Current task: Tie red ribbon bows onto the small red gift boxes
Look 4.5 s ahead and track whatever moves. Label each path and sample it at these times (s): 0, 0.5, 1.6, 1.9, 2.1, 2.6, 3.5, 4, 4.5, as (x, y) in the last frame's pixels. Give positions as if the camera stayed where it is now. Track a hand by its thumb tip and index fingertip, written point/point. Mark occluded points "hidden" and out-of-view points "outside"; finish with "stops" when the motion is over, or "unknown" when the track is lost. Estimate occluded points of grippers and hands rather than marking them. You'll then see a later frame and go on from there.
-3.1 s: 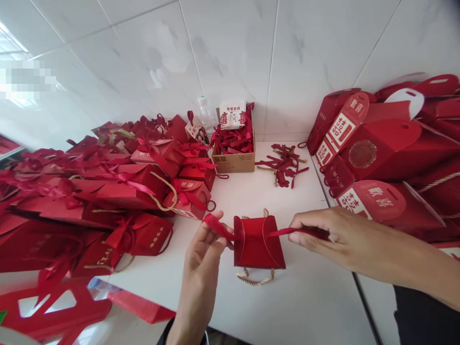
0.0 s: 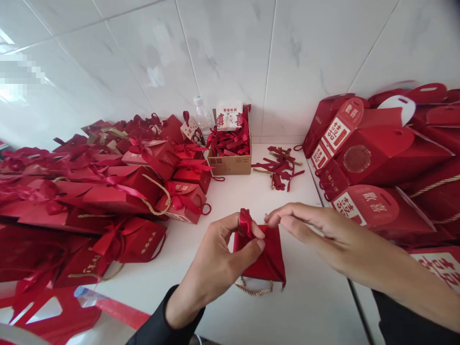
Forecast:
small red gift box with rope handles: (266, 259) (264, 265) (259, 262) (259, 262) (260, 263) (267, 263) (265, 246) stops
red satin ribbon: (248, 226) (257, 234) (257, 252) (259, 254) (261, 254) (262, 253) (261, 238) (263, 240) (268, 238)
left hand: (264, 236)/(263, 243) (253, 234)/(261, 237) (215, 244)/(221, 250) (212, 243)/(230, 238) (226, 242)/(237, 235) (274, 275)/(259, 228) (233, 233)/(247, 234) (202, 206)/(210, 193) (240, 169)/(253, 173)
right hand: (279, 222)/(268, 232) (261, 231)/(261, 239) (311, 252)/(321, 255) (306, 225)/(312, 240) (307, 206)/(284, 203) (302, 200)/(300, 214) (283, 210)/(290, 222) (289, 190)/(288, 197) (317, 171)/(304, 185)

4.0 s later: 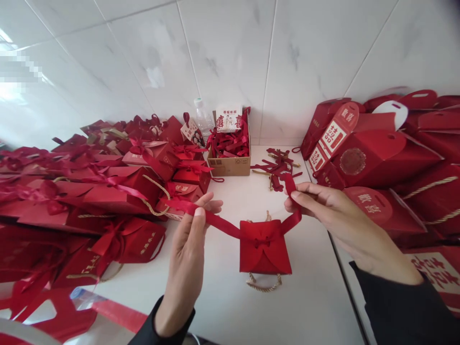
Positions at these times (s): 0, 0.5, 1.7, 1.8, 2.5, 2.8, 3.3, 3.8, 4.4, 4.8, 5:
small red gift box with rope handles: (264, 248) (267, 248) (274, 246) (276, 247) (276, 250) (277, 251) (279, 257) (278, 256) (285, 258) (278, 251) (277, 249)
red satin ribbon: (262, 241) (266, 239) (271, 229) (272, 226) (266, 227) (268, 229) (271, 235) (270, 239) (274, 234) stops
left hand: (202, 207)/(210, 194) (240, 171)/(253, 175) (256, 218)/(260, 233) (260, 217)/(264, 224) (249, 222)/(258, 220) (260, 222)/(263, 216) (258, 219)/(253, 242) (263, 218)/(264, 222) (272, 230)/(272, 233) (260, 216)/(264, 229) (264, 217)/(263, 225)
right hand: (286, 192)/(286, 198) (314, 174)/(301, 187) (280, 202)/(274, 207) (279, 207)/(272, 196) (269, 218)/(266, 225) (269, 220)/(267, 229) (276, 228)/(268, 223) (285, 224)/(275, 226) (280, 221)/(276, 228) (297, 225)/(290, 232) (298, 239)/(295, 249)

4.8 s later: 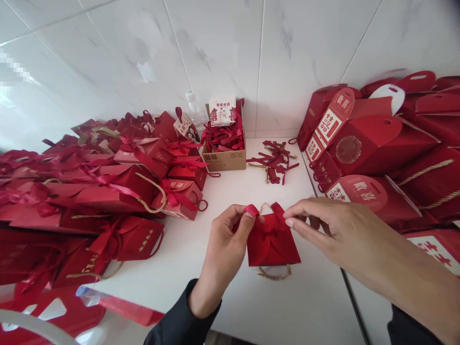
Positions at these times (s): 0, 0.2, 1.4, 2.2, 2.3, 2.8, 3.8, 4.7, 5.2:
left hand: (255, 208)/(259, 221) (258, 209)/(258, 216) (282, 225)/(280, 238) (268, 206)/(275, 225) (267, 208)/(274, 224) (269, 228)/(271, 217) (260, 224)/(263, 219) (246, 237)/(246, 248) (254, 239)/(256, 237)
right hand: (292, 215)/(286, 222) (294, 228)/(291, 238) (278, 214)/(260, 216) (276, 208)/(264, 204) (275, 214)/(264, 210) (276, 221)/(258, 205) (276, 216)/(272, 223) (294, 216)/(297, 225) (289, 215)/(285, 216)

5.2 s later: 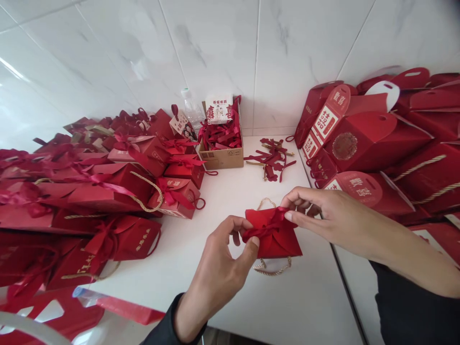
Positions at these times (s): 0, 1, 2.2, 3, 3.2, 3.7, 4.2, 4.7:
left hand: (251, 236)/(253, 233) (253, 224)/(253, 221) (245, 228)/(245, 219) (251, 224)/(251, 222) (250, 219)/(252, 223) (251, 218)/(247, 237) (254, 224)/(250, 233) (249, 223)/(247, 231)
right hand: (285, 211)/(282, 212) (283, 208)/(284, 211) (293, 211)/(286, 212) (284, 216)/(287, 225) (285, 213)/(284, 216) (282, 197)/(272, 188) (268, 210)/(269, 211) (272, 209)/(278, 208)

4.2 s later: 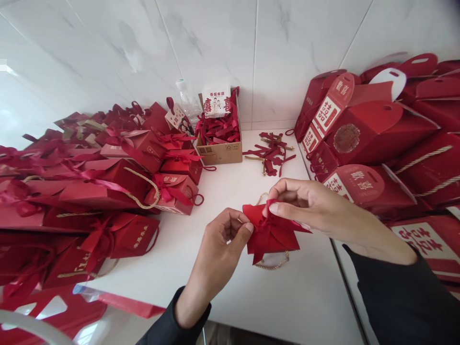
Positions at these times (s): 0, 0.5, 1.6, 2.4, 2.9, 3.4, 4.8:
left hand: (253, 222)/(249, 230) (248, 220)/(246, 229) (263, 222)/(267, 222) (245, 244)/(243, 254) (245, 243)/(242, 259) (251, 245)/(242, 245) (247, 220)/(244, 235)
right hand: (267, 207)/(268, 208) (271, 206)/(278, 205) (267, 199)/(270, 206) (266, 196)/(267, 201) (267, 191)/(271, 198) (269, 191)/(267, 186) (266, 190)/(267, 197)

